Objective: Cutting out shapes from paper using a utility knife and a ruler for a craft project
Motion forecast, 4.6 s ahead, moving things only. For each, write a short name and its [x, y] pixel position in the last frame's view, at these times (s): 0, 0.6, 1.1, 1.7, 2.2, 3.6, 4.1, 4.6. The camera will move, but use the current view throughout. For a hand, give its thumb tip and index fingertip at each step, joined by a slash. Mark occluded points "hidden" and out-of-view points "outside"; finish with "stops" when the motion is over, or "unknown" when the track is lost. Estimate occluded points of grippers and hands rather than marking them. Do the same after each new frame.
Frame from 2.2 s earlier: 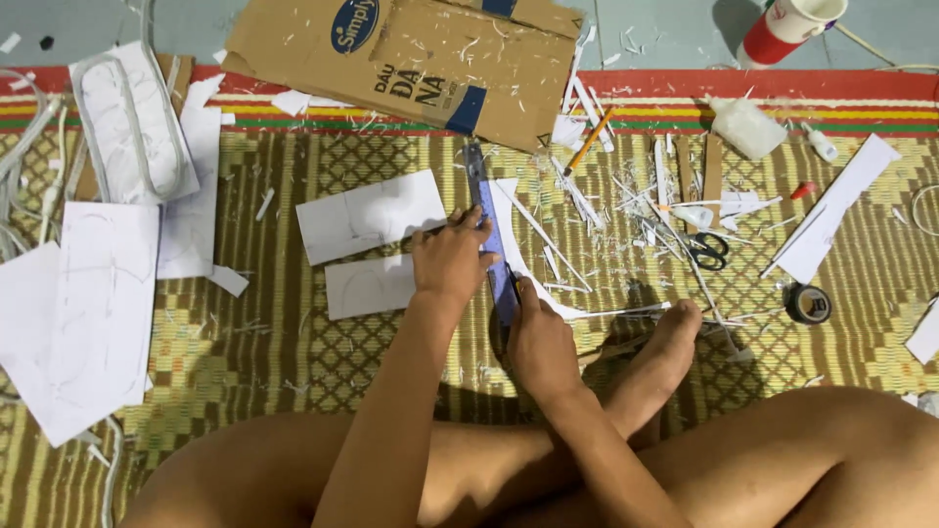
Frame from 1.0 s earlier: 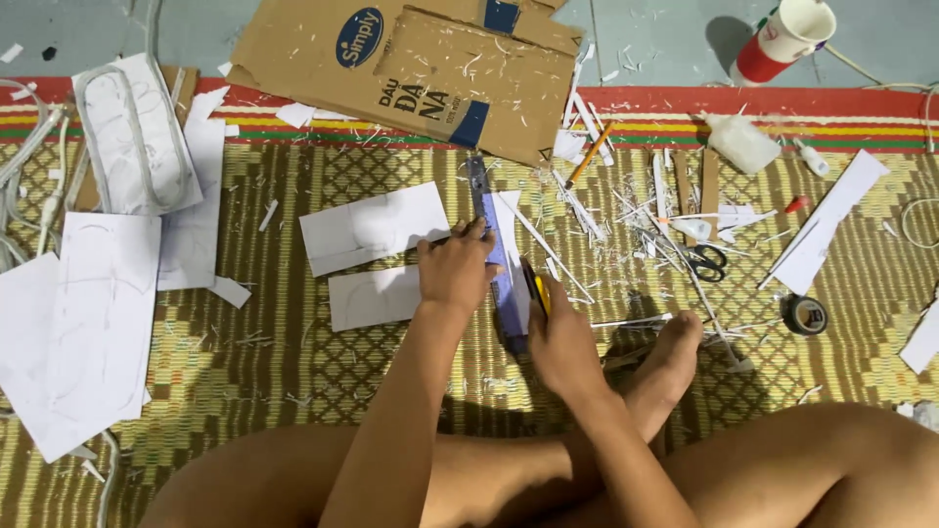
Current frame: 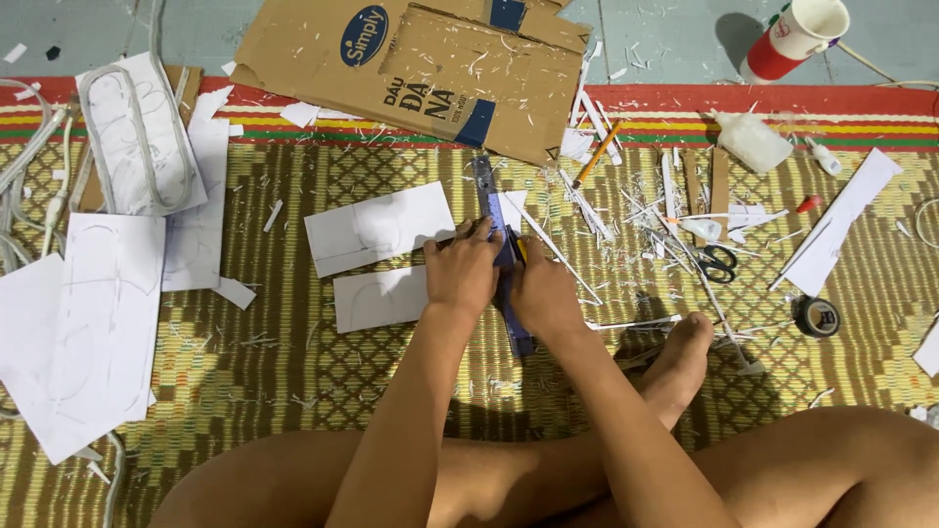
yellow and black utility knife: [519, 248] [519, 247] [513, 245] hidden hidden [534, 327] [580, 270] [566, 263]
left hand: [489, 270]/[500, 241] [486, 272]/[500, 243] [477, 273]/[498, 245] [475, 270]/[498, 245] [483, 263]/[498, 245] [492, 274]/[489, 249] [483, 270]/[487, 227] [507, 269]/[480, 254]
right hand: [519, 269]/[522, 250] [518, 267]/[520, 248] [519, 279]/[522, 247] [519, 288]/[522, 258] [526, 303]/[522, 279] [531, 353]/[540, 314] [568, 285]/[583, 263] [512, 315]/[538, 284]

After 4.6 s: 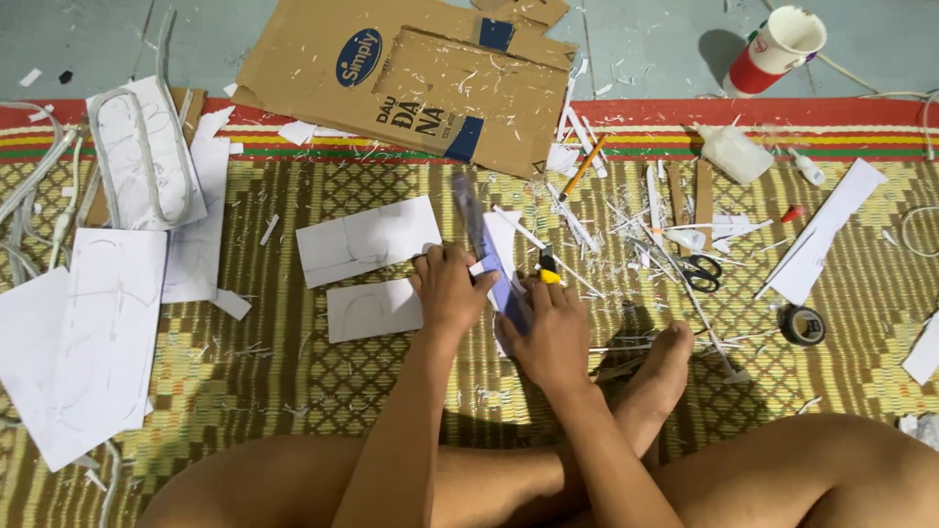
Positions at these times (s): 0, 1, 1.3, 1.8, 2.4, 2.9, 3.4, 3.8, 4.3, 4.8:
blue plastic ruler: [491, 261] [575, 314] stops
yellow and black utility knife: [547, 271] [601, 354] [601, 354] [601, 354] [667, 271] [647, 292] [604, 340] [622, 326] [634, 321] [666, 299]
small white rectangular paper piece: [483, 267] [544, 310] [552, 330] [544, 309] [526, 281] [523, 286] [525, 293] [519, 299] [526, 308] [529, 310]
thin white paper strip: hidden [570, 310] [587, 323] hidden hidden hidden hidden hidden hidden hidden
left hand: [496, 279]/[471, 264] [542, 291]/[543, 276] [563, 303]/[561, 302] [525, 261]/[547, 269] [513, 261]/[530, 236] [512, 272]/[531, 265] [524, 278]/[540, 268] [512, 278]/[538, 266] [522, 280]/[547, 276] [522, 284]/[549, 276]
right hand: [500, 323]/[524, 292] [574, 296]/[566, 278] [592, 295]/[580, 282] [573, 295]/[603, 275] [689, 258]/[644, 223] [630, 323]/[622, 319] [610, 346]/[610, 316] [620, 336]/[633, 327] [632, 331]/[645, 323] [662, 308]/[667, 295]

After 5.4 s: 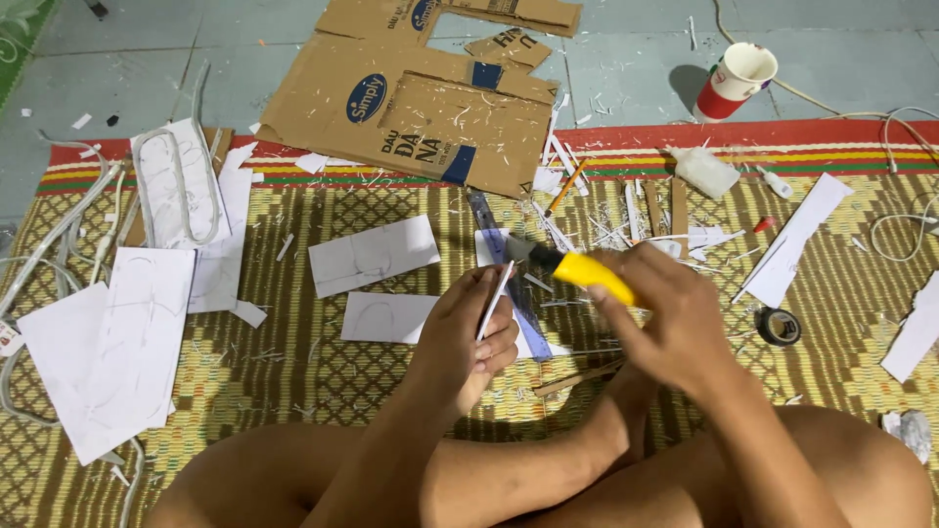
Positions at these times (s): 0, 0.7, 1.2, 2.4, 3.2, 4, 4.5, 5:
blue plastic ruler: [511, 279] [511, 279] [511, 279] [511, 279] [498, 265] [486, 278] [483, 279] [476, 279]
yellow and black utility knife: [581, 270] [599, 254] [552, 307] [617, 254] [535, 293] [533, 297] [526, 301] [517, 302]
small white rectangular paper piece: [494, 299] [492, 299] [493, 304] [554, 301] [474, 293] [477, 293] [476, 303] [472, 305]
left hand: [488, 277]/[511, 270] [485, 275]/[509, 271] [488, 278]/[514, 275] [523, 296]/[548, 283] [475, 302]/[476, 285] [478, 302]/[474, 273] [477, 318]/[467, 281] [477, 323]/[474, 277]
right hand: [596, 293]/[595, 277] [614, 273]/[613, 260] [568, 329]/[576, 312] [577, 281]/[577, 270] [515, 331]/[539, 313] [503, 325]/[522, 326] [495, 329]/[520, 324] [487, 329]/[515, 321]

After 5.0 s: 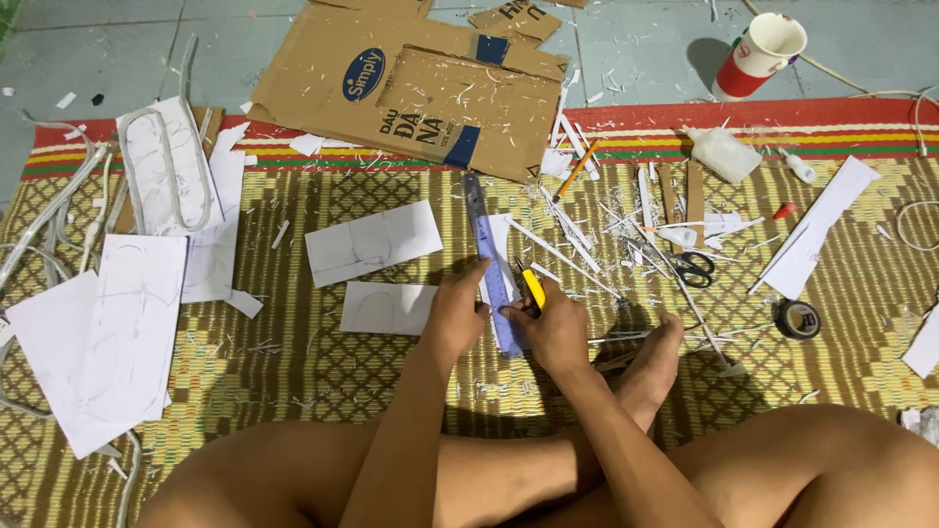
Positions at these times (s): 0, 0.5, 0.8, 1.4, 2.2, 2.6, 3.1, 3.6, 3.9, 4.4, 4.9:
small white rectangular paper piece: [486, 290] [509, 281] stops
left hand: [490, 308]/[487, 261] [485, 309]/[483, 259] [500, 311]/[491, 270] [500, 315]/[493, 274] stops

